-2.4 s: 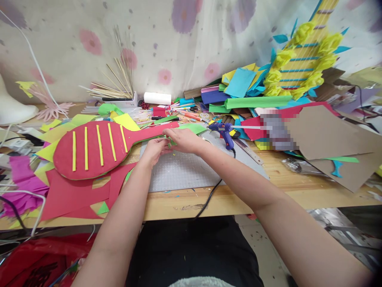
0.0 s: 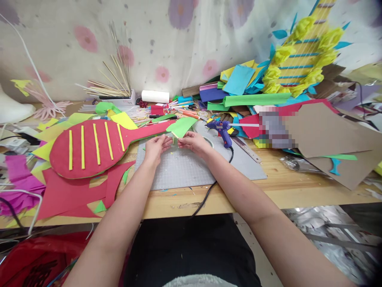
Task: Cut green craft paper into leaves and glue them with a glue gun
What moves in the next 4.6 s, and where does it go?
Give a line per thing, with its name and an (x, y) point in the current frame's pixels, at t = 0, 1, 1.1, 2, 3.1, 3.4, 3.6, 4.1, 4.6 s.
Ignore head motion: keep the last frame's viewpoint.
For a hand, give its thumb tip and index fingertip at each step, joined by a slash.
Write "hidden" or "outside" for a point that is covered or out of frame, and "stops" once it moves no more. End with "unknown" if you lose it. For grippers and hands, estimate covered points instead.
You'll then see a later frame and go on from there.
green craft paper sheet: (181, 127) (179, 130) (179, 130) (180, 130) (186, 121) (191, 113) (190, 114) (179, 121) (179, 125)
left hand: (166, 133)/(167, 137) (171, 134)/(170, 136) (171, 134)/(170, 136) (176, 138)/(171, 136) (172, 134)/(171, 137) (172, 132)/(169, 137) (172, 132)/(168, 138) (171, 132)/(166, 137) (173, 133)/(169, 137)
right hand: (178, 140)/(182, 138) (174, 141)/(176, 142) (172, 143)/(176, 142) (172, 143)/(175, 136) (182, 126)/(183, 131) (182, 125)/(181, 132) (181, 126)/(181, 133) (168, 142)/(172, 136) (170, 141)/(175, 134)

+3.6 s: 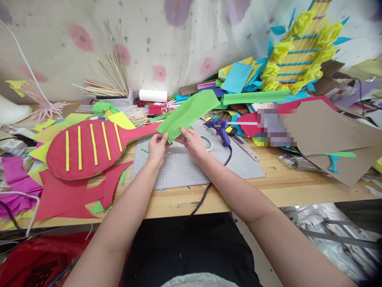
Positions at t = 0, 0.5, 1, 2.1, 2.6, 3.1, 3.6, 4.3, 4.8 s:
green craft paper sheet: (187, 113) (176, 120) (177, 124) (169, 126) (175, 128) (177, 128) (177, 128) (182, 128) (180, 130)
blue hot glue gun: (219, 128) (219, 128) (219, 128) (219, 128) (208, 132) (197, 136) (195, 137) (195, 135) (198, 130)
left hand: (170, 131)/(166, 137) (168, 131)/(164, 137) (171, 133)/(167, 136) (164, 134)/(160, 136) (171, 138)/(167, 138) (172, 137)/(168, 138) (173, 137)/(168, 138) (177, 140)/(172, 140) (177, 139)/(173, 139)
right hand: (179, 125)/(179, 132) (166, 142)/(170, 136) (168, 140)/(173, 134) (214, 143)/(227, 150) unknown

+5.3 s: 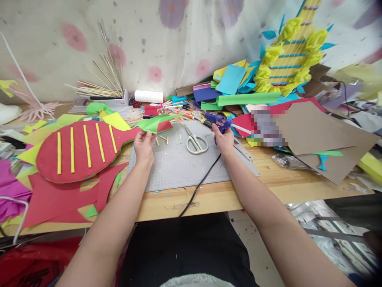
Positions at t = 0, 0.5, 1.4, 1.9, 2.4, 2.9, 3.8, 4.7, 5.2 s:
green craft paper sheet: (156, 123) (153, 115) (166, 117) (168, 126) (171, 118) (174, 120) (170, 125) (160, 127) (156, 125)
blue hot glue gun: (219, 121) (213, 127) stops
left hand: (151, 129)/(148, 132) (158, 132)/(154, 133) (168, 137)/(165, 136) (167, 137)/(165, 137) (168, 135)/(164, 137) (164, 134)/(161, 137) (162, 132)/(160, 134) (157, 135)/(155, 136) (157, 135)/(153, 136)
right hand: (213, 123)/(213, 129) (210, 138)/(221, 136) (167, 138)/(179, 130) (166, 138)/(178, 134) (165, 140)/(174, 134) (163, 142)/(170, 138) (163, 140)/(170, 136) (189, 142)/(193, 139) (197, 141)/(200, 139)

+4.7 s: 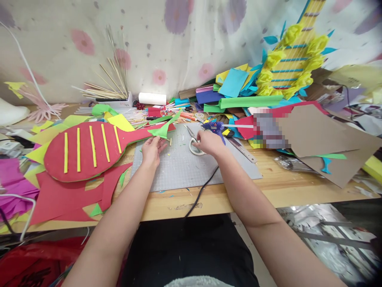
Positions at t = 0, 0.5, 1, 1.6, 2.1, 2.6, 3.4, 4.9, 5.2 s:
green craft paper sheet: (164, 128) (159, 126) (165, 128) (169, 132) (170, 131) (172, 131) (172, 131) (175, 129) (169, 126)
white-handled scissors: (195, 141) (197, 137) (192, 145) (186, 144) (186, 144) (188, 144) (186, 143) (188, 144) (191, 133)
left hand: (160, 136)/(158, 137) (161, 136)/(156, 137) (164, 137)/(163, 136) (168, 139)/(166, 139) (168, 139)/(167, 139) (169, 140)/(168, 139) (170, 140)/(168, 139) (165, 135)/(163, 134) (160, 133)/(158, 133)
right hand: (192, 143)/(196, 140) (200, 142)/(203, 141) (189, 153)/(198, 151) (184, 151)/(196, 151) (185, 150)/(196, 151) (185, 151)/(198, 148) (184, 150)/(198, 147) (186, 152)/(195, 151) (189, 142)/(197, 144)

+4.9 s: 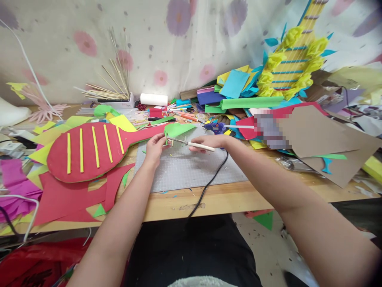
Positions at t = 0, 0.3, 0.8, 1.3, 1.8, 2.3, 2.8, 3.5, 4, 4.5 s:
blue hot glue gun: (217, 127) (217, 127) (217, 127) (217, 127) (217, 127) (217, 127) (217, 127) (216, 128) (198, 131) (197, 137)
white-handled scissors: (191, 144) (195, 134) (187, 139) (185, 139) (182, 139) (179, 137) (185, 149) stops
small green rolled paper stick: hidden hidden hidden hidden hidden (157, 136) (163, 136) (166, 140) (171, 143) (173, 144)
left hand: (168, 136)/(166, 135) (163, 134)/(160, 133) (166, 137)/(164, 136) (168, 139)/(165, 136) (167, 138)/(164, 136) (159, 134)/(155, 133) (164, 135)/(160, 135) (172, 139)/(167, 138) (174, 140)/(171, 138) (175, 142)/(173, 140)
right hand: (188, 152)/(197, 152) (192, 142)/(200, 144) (183, 146)/(194, 147) (181, 146)/(192, 146) (178, 146)/(190, 144) (175, 145)/(186, 143) (188, 150)/(186, 145) (212, 132)/(215, 133) (194, 135)/(197, 145) (192, 140)/(197, 150)

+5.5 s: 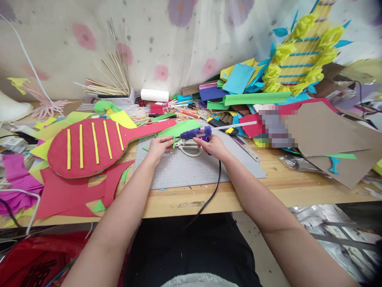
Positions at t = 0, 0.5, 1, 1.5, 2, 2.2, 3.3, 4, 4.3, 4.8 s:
blue hot glue gun: (198, 134) (198, 135) (197, 137) (202, 133) (221, 125) stops
small green rolled paper stick: (174, 142) (174, 141) (174, 141) (170, 139) (167, 138) (168, 137) (176, 141) stops
left hand: (176, 140)/(174, 138) (176, 140)/(174, 138) (176, 140)/(173, 138) (173, 138)/(170, 135) (169, 134)/(166, 134) (170, 134)/(168, 135) (177, 135)/(176, 138) (166, 127)/(173, 136) (176, 136)/(174, 139) (179, 133)/(178, 137)
right hand: (193, 138)/(198, 146) (192, 140)/(198, 147) (192, 141)/(198, 148) (198, 138)/(204, 146) (214, 130)/(221, 131) (217, 137)/(230, 133) (175, 139)/(179, 145) (178, 141)/(180, 146) (177, 142)/(180, 146) (180, 136)/(180, 144)

